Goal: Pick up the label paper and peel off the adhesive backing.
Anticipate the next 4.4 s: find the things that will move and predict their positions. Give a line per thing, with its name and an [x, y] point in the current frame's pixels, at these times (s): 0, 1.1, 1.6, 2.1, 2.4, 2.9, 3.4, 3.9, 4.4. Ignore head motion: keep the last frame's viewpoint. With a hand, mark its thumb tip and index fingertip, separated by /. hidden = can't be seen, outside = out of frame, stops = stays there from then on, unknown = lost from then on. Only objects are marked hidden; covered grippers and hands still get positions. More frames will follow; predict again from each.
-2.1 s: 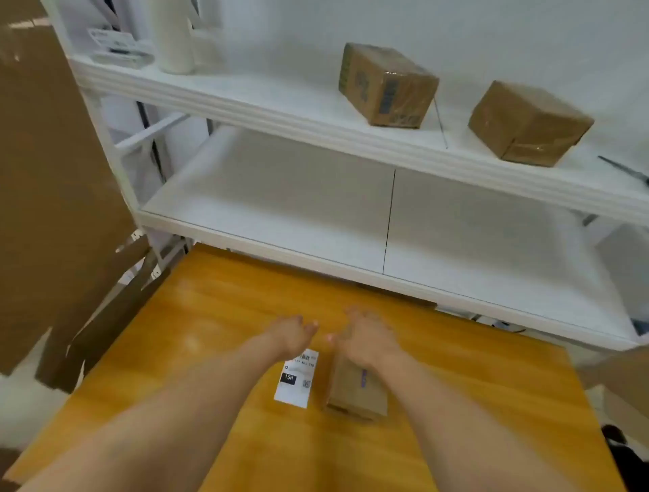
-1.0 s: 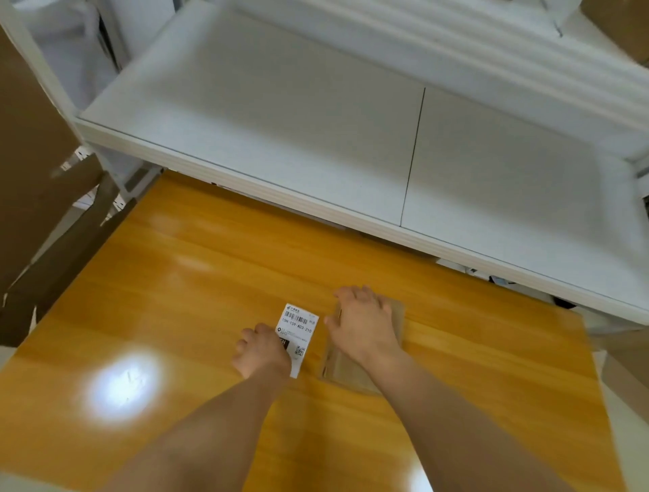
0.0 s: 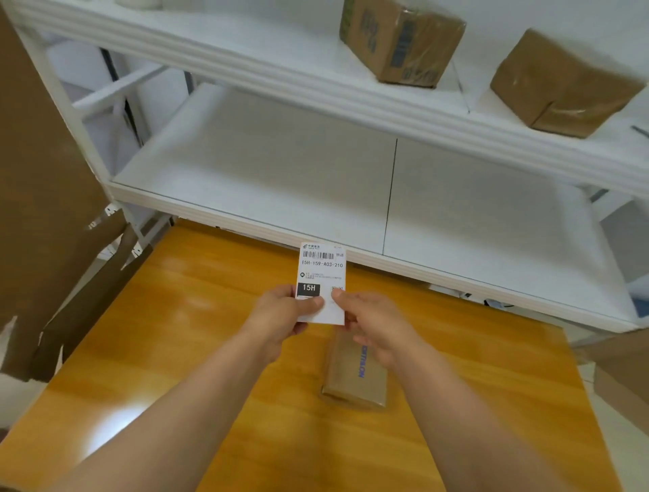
white printed shipping label: [321, 283] [377, 284] [329, 291] [345, 320] [340, 323] [340, 331] [341, 330] [354, 333] [363, 321]
left hand: [322, 300]/[318, 291] [334, 323]/[332, 331] [334, 306]/[339, 319] [339, 302]/[348, 314] [339, 303]/[346, 315] [338, 306]/[345, 313] [341, 311]/[345, 320] [355, 317]/[357, 322] [359, 314]/[360, 324]
right hand: [332, 291]/[328, 303] [382, 316]/[378, 318] [343, 320]/[335, 301] [352, 309]/[340, 303] [348, 310]/[338, 305] [348, 314]/[338, 307] [346, 319]/[336, 316] [363, 317]/[350, 324] [372, 317]/[366, 323]

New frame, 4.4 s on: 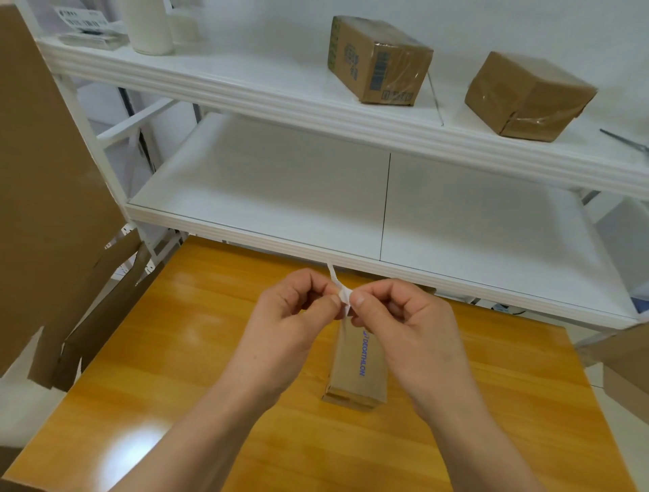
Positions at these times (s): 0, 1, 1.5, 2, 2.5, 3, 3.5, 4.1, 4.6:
white printed shipping label: [342, 294] [345, 286] [353, 278] [359, 276] [360, 283] [357, 282] [374, 266] [372, 281] [358, 285]
translucent label backing sheet: hidden hidden hidden [336, 276] [333, 286] [324, 277] [324, 275] [318, 283] [306, 288]
left hand: [343, 295]/[345, 305] [337, 286]/[343, 287] [358, 289]/[350, 283] [339, 284]/[343, 287] [329, 286]/[342, 281] [339, 287]/[347, 280] [335, 285]/[345, 271] [318, 286]/[328, 271] [332, 294]/[325, 279]
right hand: [353, 296]/[347, 300] [342, 294]/[347, 293] [358, 284]/[352, 288] [351, 290]/[355, 295] [365, 295]/[361, 297] [363, 295]/[354, 292] [348, 295]/[346, 289] [377, 284]/[367, 283] [371, 288]/[359, 279]

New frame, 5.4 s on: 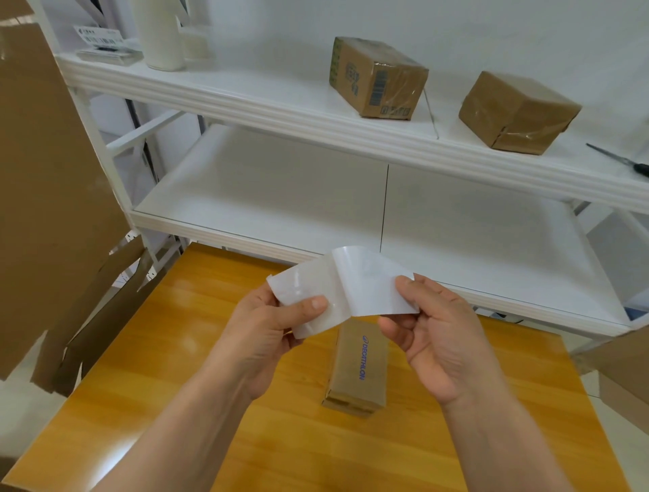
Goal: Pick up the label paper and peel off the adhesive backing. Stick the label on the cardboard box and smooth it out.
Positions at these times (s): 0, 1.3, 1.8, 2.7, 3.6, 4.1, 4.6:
white printed shipping label: [373, 282] [339, 312] [335, 320] [340, 309] [326, 309] [330, 317] [345, 325]
translucent label backing sheet: [309, 296] [299, 342] [295, 352] [283, 361] [268, 337] stops
left hand: [326, 303]/[316, 270] [283, 346]/[277, 344] [276, 354]/[269, 351] [272, 372]/[269, 375] [303, 298]/[298, 311] [312, 330]/[318, 321] [323, 331]/[331, 314]
right hand: [393, 280]/[384, 277] [350, 308]/[353, 303] [347, 313]/[353, 308] [349, 305]/[355, 300] [339, 309]/[333, 305] [333, 331]/[323, 324] [361, 327]/[363, 325]

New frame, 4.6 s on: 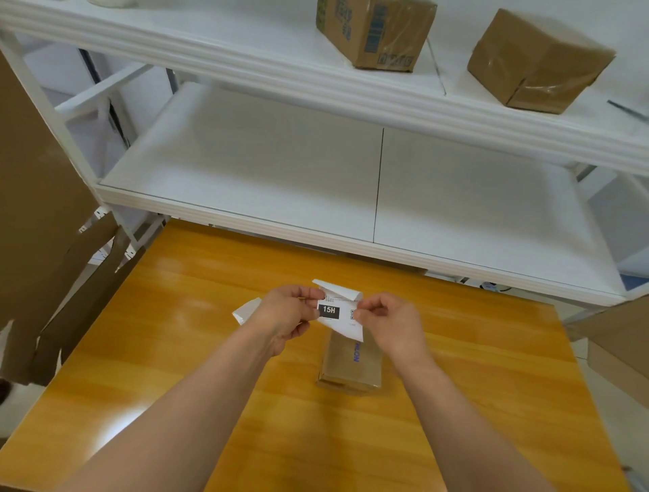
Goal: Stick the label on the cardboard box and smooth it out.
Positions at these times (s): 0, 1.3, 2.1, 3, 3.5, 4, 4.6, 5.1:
white printed shipping label: [338, 309] [362, 339] [361, 339] stops
left hand: [314, 316]/[323, 298] [346, 335]/[347, 329] [341, 335]/[345, 329] [339, 335]/[344, 328] [335, 336]/[349, 332] [337, 339]/[352, 324] [345, 346]/[348, 308] [343, 363]/[350, 307]
right hand: [355, 311]/[357, 309] [375, 334]/[383, 344] [371, 338]/[375, 344] [369, 338]/[376, 342] [370, 342]/[384, 339] [363, 338]/[364, 335] [368, 332]/[369, 313] [358, 354]/[364, 317]

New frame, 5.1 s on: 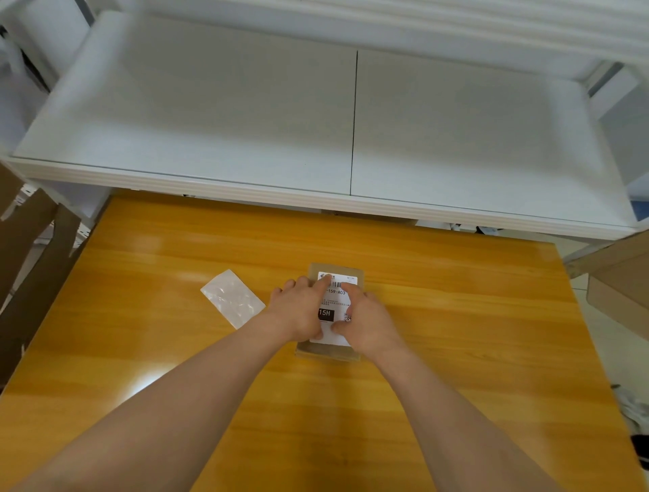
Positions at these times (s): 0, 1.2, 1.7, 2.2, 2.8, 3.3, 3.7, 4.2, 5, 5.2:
left hand: [320, 336]/[326, 273] [321, 318]/[328, 312] [329, 318]/[329, 314] [328, 318]/[328, 314] [330, 312]/[326, 309] [330, 307]/[292, 286] [310, 304]/[294, 288] [325, 293]/[295, 293] [328, 292]/[298, 268] [324, 289]/[300, 272]
right hand: [336, 325]/[342, 283] [343, 320]/[336, 319] [336, 312]/[349, 317] [349, 310]/[365, 302] [356, 307]/[365, 299] [332, 303]/[355, 299] [331, 309]/[355, 299] stops

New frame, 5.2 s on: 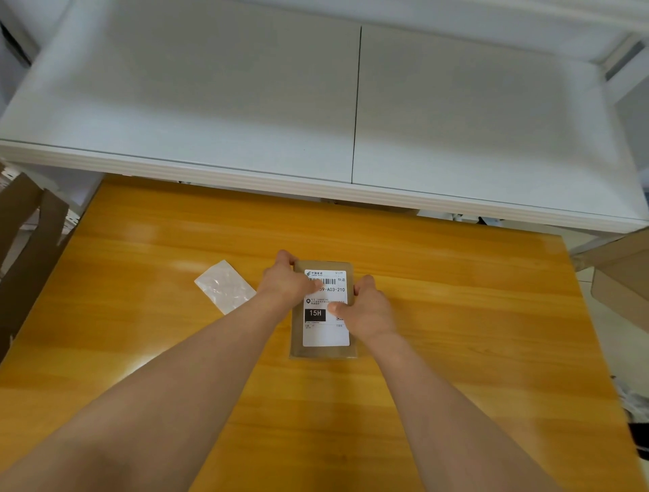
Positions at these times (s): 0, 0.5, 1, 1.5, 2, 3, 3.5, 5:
left hand: [323, 282]/[298, 264] [303, 261]/[295, 264] [331, 285]/[296, 261] [326, 269]/[293, 260] [338, 293]/[335, 264] [324, 309]/[320, 256] [320, 308]/[322, 257] [316, 318]/[298, 302]
right hand: [331, 305]/[354, 292] [329, 305]/[353, 292] [330, 305]/[354, 292] [330, 305]/[354, 293] [329, 304]/[353, 291] [327, 303]/[352, 293] [344, 293]/[352, 299] [335, 305]/[349, 307]

